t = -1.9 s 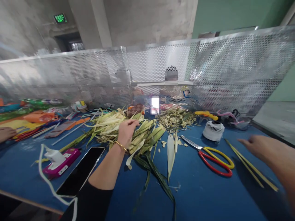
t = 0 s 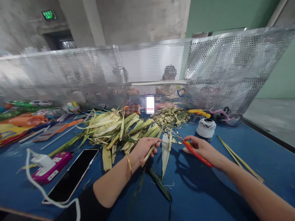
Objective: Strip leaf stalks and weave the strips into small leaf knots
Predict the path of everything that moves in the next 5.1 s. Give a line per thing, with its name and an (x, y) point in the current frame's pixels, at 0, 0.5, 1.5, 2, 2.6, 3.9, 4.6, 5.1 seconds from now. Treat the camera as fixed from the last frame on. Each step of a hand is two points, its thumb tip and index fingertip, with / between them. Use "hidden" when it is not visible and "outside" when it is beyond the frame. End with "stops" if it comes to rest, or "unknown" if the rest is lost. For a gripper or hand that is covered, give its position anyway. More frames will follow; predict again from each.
scissors with red and yellow handles: (191, 148) (192, 148) (192, 146) (190, 148) (198, 152) stops
tapered pale green leaf stalk: (153, 147) (154, 151) (156, 152) (158, 150) (166, 154) (173, 153) (172, 156) (173, 155)
left hand: (158, 141)/(162, 143) (162, 144)/(166, 147) (163, 145)/(166, 148) (161, 140)/(162, 142) (169, 141)/(164, 144) (179, 157)/(171, 157) (179, 164)/(173, 161) (179, 166)/(179, 161)
right hand: (182, 150)/(182, 143) (183, 148)/(180, 143) (182, 148)/(180, 144) (184, 147)/(185, 142) (166, 160)/(170, 164) (174, 154)/(177, 156) (170, 155)/(172, 158) (168, 155)/(174, 159)

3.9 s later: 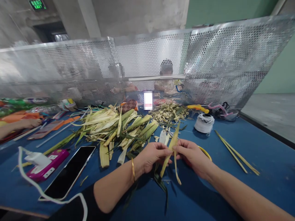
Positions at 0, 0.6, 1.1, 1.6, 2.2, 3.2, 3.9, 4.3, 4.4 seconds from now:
tapered pale green leaf stalk: (171, 149) (169, 151) (170, 151) (169, 150) (167, 135) (168, 148) (193, 168) (177, 178) (175, 176)
left hand: (177, 152)/(168, 153) (176, 160)/(170, 156) (176, 161)/(176, 156) (177, 154)/(169, 153) (168, 141)/(163, 151) (163, 137)/(162, 143) (150, 124)/(148, 130) (173, 143)/(166, 146) (170, 141)/(164, 146)
right hand: (171, 149)/(175, 151) (168, 151)/(170, 153) (165, 151)/(171, 154) (167, 153)/(173, 154) (172, 144)/(179, 151) (176, 139)/(176, 146) (182, 139)/(185, 142) (164, 155)/(172, 160) (166, 151)/(171, 158)

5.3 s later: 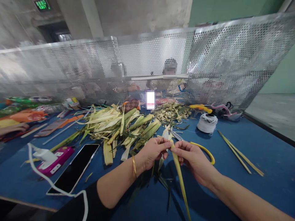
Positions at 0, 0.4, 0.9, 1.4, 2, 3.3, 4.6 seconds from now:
tapered pale green leaf stalk: (179, 173) (176, 173) (174, 173) (172, 171) (175, 173) (158, 162) (161, 158)
left hand: (177, 143)/(170, 147) (177, 142)/(171, 149) (175, 141)/(169, 147) (173, 140)/(168, 145) (176, 141)/(168, 146) (160, 129)/(154, 136) (165, 137)/(161, 140)
right hand: (170, 150)/(176, 153) (171, 147)/(175, 153) (169, 147)/(174, 153) (167, 152)/(175, 155) (169, 146)/(174, 152) (189, 208)/(192, 215) (159, 145)/(162, 149)

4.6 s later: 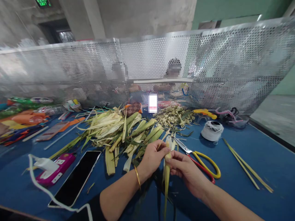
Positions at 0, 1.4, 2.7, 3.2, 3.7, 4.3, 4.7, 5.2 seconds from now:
tapered pale green leaf stalk: (167, 173) (169, 163) (170, 167) (170, 171) (170, 162) (155, 144) (162, 149) (176, 152)
left hand: (170, 149)/(166, 152) (176, 151)/(168, 154) (172, 153)/(169, 159) (173, 155)/(169, 161) (176, 154)/(170, 155) (160, 143)/(157, 145) (165, 142)/(161, 145) (179, 152)/(177, 162)
right hand: (164, 159)/(168, 162) (168, 154)/(171, 158) (171, 158)/(174, 161) (172, 159)/(175, 163) (172, 151)/(175, 156) (214, 133)/(220, 137) (216, 126)/(221, 129) (179, 143)/(180, 149)

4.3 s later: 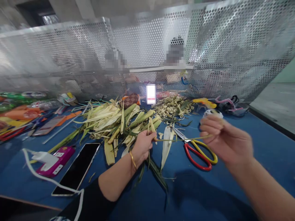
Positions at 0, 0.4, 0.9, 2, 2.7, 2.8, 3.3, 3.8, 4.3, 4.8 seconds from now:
scissors with red and yellow handles: (194, 148) (194, 148) (194, 148) (194, 148) (196, 141) (201, 136) (197, 141) (195, 144) (194, 136) (193, 137)
tapered pale green leaf stalk: (152, 134) (159, 139) (173, 141) (181, 136) (154, 146) (152, 147) (156, 139) (160, 137) (166, 135) (181, 143)
left hand: (158, 133)/(155, 136) (163, 132)/(159, 135) (177, 141)/(175, 151) (183, 138)/(183, 146) (164, 126)/(166, 128) (163, 125)/(164, 126) (165, 124)/(166, 127) (170, 127)/(167, 130) (168, 126)/(167, 128) (170, 126)/(168, 128)
right hand: (213, 121)/(219, 125) (216, 113)/(220, 116) (177, 133)/(178, 138) (184, 130)/(186, 133) (195, 143)/(189, 137) (192, 140)/(187, 134) (185, 144)/(182, 137) (182, 146)/(182, 144) (186, 134)/(188, 133) (180, 138)/(179, 144)

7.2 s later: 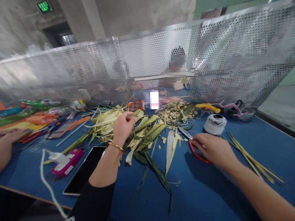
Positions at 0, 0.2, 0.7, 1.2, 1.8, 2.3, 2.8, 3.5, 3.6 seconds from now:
short pale leaf husk: (128, 125) (128, 125) (128, 125) (128, 123) (142, 126) (142, 126) hidden hidden hidden
bunch of green leaf husks: (146, 133) (146, 133) (146, 133) (146, 133) (146, 133) (145, 134) (144, 131) (136, 129) (137, 127)
left hand: (135, 117)/(135, 116) (136, 124)/(138, 124) (124, 123)/(127, 123) (129, 129)/(127, 131) (133, 118)/(135, 117) (139, 131)/(143, 131) (148, 133)/(147, 134) (141, 130)/(144, 124) (151, 138)/(149, 139)
right hand: (194, 141)/(196, 143) (185, 151)/(187, 153) (193, 149)/(190, 149) (194, 147)/(193, 148) stops

